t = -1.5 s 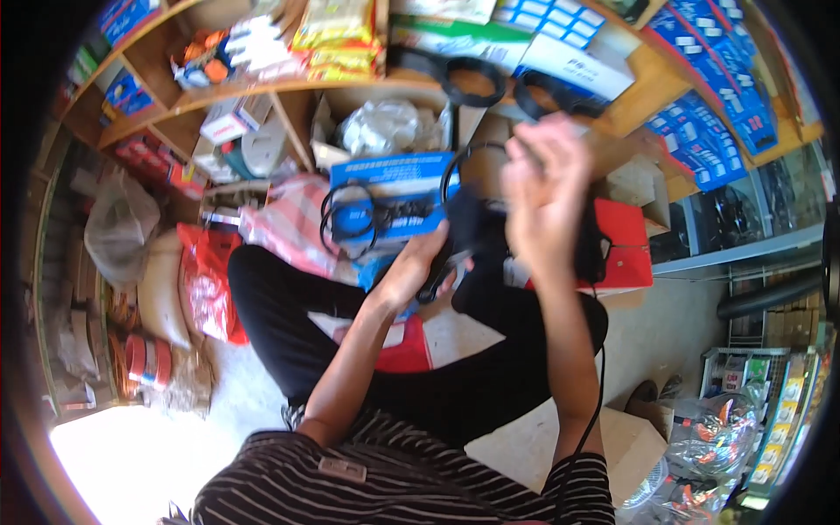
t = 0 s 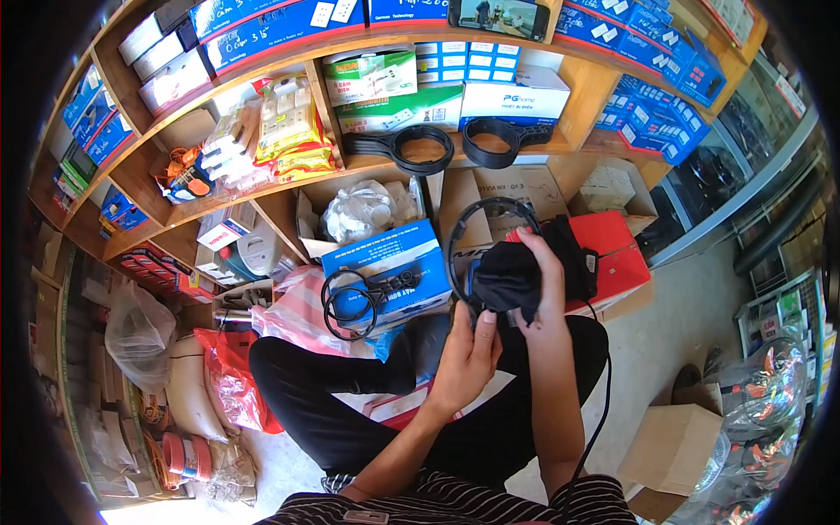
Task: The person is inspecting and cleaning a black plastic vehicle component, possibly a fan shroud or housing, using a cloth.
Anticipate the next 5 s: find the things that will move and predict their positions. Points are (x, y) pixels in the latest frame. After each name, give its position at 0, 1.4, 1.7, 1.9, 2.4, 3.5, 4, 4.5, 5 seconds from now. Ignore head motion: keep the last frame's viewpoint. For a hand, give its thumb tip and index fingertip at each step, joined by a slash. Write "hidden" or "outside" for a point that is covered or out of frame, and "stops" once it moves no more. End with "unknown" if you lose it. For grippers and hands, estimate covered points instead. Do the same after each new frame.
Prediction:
large black plastic ring wrench: (478, 278) (480, 287) (423, 273) (436, 284) (375, 281) (433, 276) (480, 284) (443, 276) (439, 274)
black cloth: (507, 278) (506, 255) (524, 330) (495, 295) (502, 279) (515, 281) (485, 303) (476, 299) (474, 304)
left hand: (487, 313)/(491, 308) (444, 299)/(443, 286) (431, 304)/(445, 311) (447, 311)/(449, 337) (414, 299)/(415, 305) (442, 305)/(423, 291) (479, 322)/(453, 291) (459, 319)/(444, 307) (454, 318)/(439, 304)
right hand: (519, 248)/(506, 239) (520, 258)/(524, 245) (524, 271)/(509, 250) (481, 269)/(491, 237) (522, 280)/(516, 253) (499, 276)/(502, 241) (467, 310)/(470, 276) (448, 270)/(455, 267) (449, 300)/(440, 277)

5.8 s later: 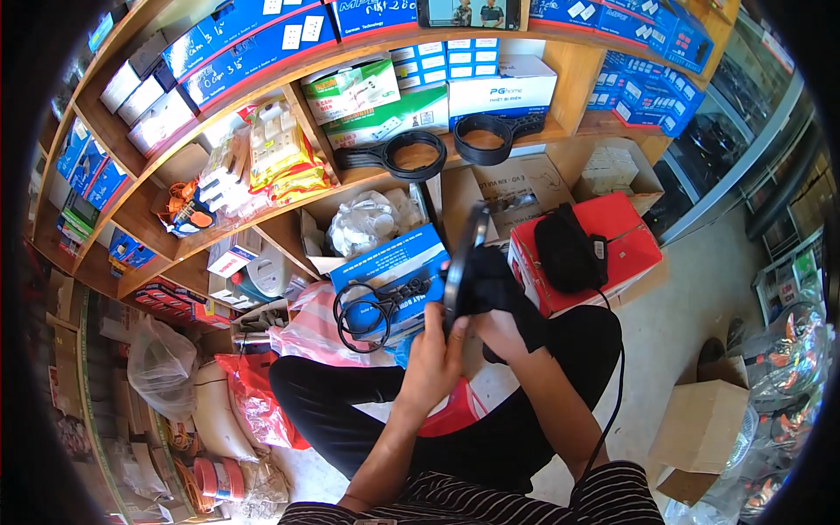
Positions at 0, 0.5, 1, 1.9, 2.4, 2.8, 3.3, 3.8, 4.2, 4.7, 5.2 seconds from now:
large black plastic ring wrench: (459, 278) (402, 287) (466, 321) (518, 354) (454, 352) (431, 341) (419, 320) (440, 346) (407, 313) (407, 270) (444, 269)
black cloth: (496, 291) (511, 271) (487, 300) (541, 300) (494, 324) (494, 327) (483, 326) (481, 322) (476, 317) (483, 317) (487, 326)
left hand: (466, 322)/(451, 314) (418, 314)/(410, 313) (442, 340)/(433, 326) (479, 393)/(462, 371) (479, 357)/(480, 321) (454, 303)/(458, 333) (424, 287)/(437, 311) (445, 315)/(447, 337) (416, 298)/(424, 328) (371, 302)/(404, 291) (414, 287)/(436, 323)
right hand: (466, 288)/(460, 267) (493, 276)/(487, 255) (481, 296)/(477, 276) (545, 273)/(543, 250) (474, 293)/(473, 292) (469, 297)/(470, 286) (460, 298)/(460, 275) (466, 286)/(460, 272) (463, 286)/(463, 259) (494, 271)/(487, 249) (486, 283)/(487, 252)

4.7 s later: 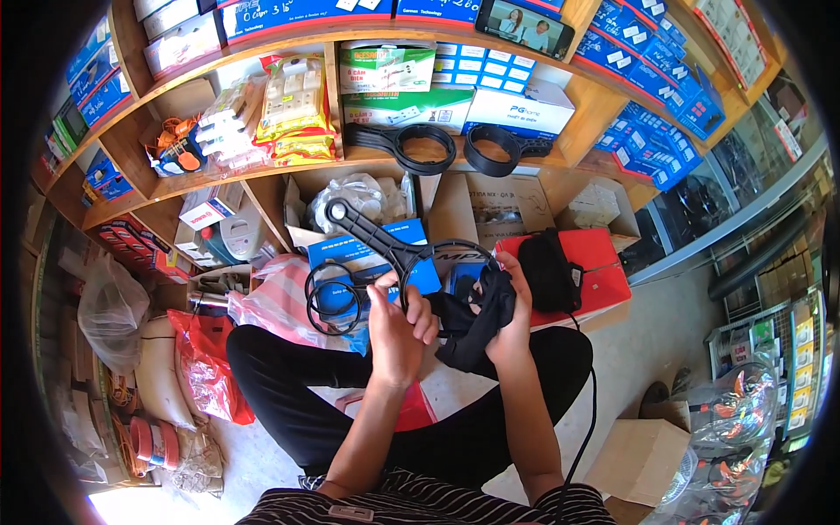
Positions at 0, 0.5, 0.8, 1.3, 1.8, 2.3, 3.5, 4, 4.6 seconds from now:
large black plastic ring wrench: (409, 260) (445, 266) (423, 249) (432, 238) (429, 290) (472, 295) (445, 292) (506, 290) (479, 292)
black cloth: (472, 320) (472, 330) (474, 324) (496, 308) (495, 324) (508, 321) (454, 322) (532, 309) (519, 314)
left hand: (367, 285)/(404, 280) (417, 278)/(430, 318) (396, 265)/(413, 302) (405, 260)/(431, 298) (347, 251)/(378, 283) (395, 290)/(442, 291) (428, 308)/(443, 327) (418, 389)/(474, 307) (412, 331)/(411, 344)
right hand: (493, 278)/(488, 255) (479, 288)/(485, 258) (502, 280)/(501, 257) (512, 272)/(515, 250) (517, 276)/(519, 253) (566, 286)/(547, 269) (473, 277)/(468, 252) (590, 279)/(589, 248) (559, 270)/(555, 239)

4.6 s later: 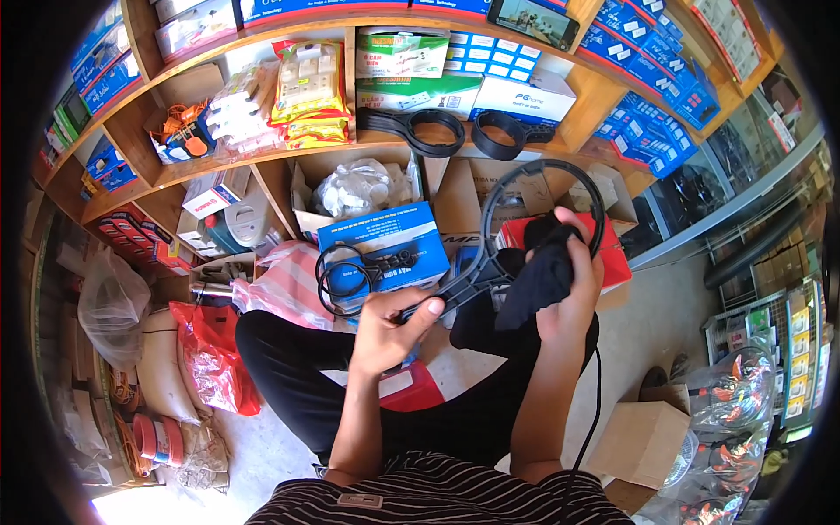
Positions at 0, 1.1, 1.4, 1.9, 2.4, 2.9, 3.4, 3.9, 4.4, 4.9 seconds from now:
large black plastic ring wrench: (499, 260) (376, 273) (372, 273) (352, 273) (377, 275) (401, 272) (415, 233) (407, 243) (430, 253) (392, 230)
black cloth: (535, 281) (438, 310) (440, 321) (448, 322) (500, 318) (458, 310) (449, 314) (458, 300) (441, 320) (442, 314)
left hand: (436, 300)/(433, 314) (341, 269)/(388, 274) (345, 263)/(387, 274) (321, 259)/(363, 266) (347, 259)/(385, 271) (404, 256)/(399, 303) (367, 259)/(389, 294) (362, 277)/(394, 304) (379, 270)/(388, 313) (344, 258)/(369, 286)
right hand: (572, 239)/(567, 211) (437, 296)/(429, 272) (451, 303)/(435, 297) (475, 300)/(436, 287) (479, 314)/(475, 286) (475, 269)/(452, 277) (466, 277)/(453, 276) (480, 275)/(472, 268) (486, 259)/(472, 271) (475, 303)/(486, 287)

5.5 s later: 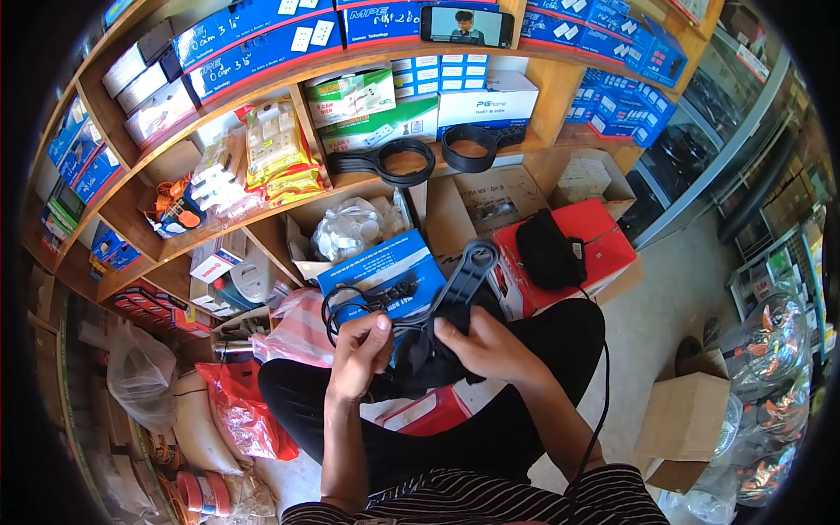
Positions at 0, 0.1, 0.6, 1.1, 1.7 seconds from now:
large black plastic ring wrench: (441, 318) (442, 317) (424, 328) (398, 329) (368, 302)
black cloth: (430, 354) (431, 356) (426, 368) (409, 365) (399, 354)
left hand: (382, 314)/(384, 347) (382, 315)/(381, 349) (362, 331)/(361, 356) (347, 323)/(351, 361) (332, 304)/(352, 335)
right hand: (430, 325)/(430, 338) (424, 325)/(421, 333) (412, 344)/(396, 343) (417, 325)/(403, 360) (409, 356)/(415, 337)

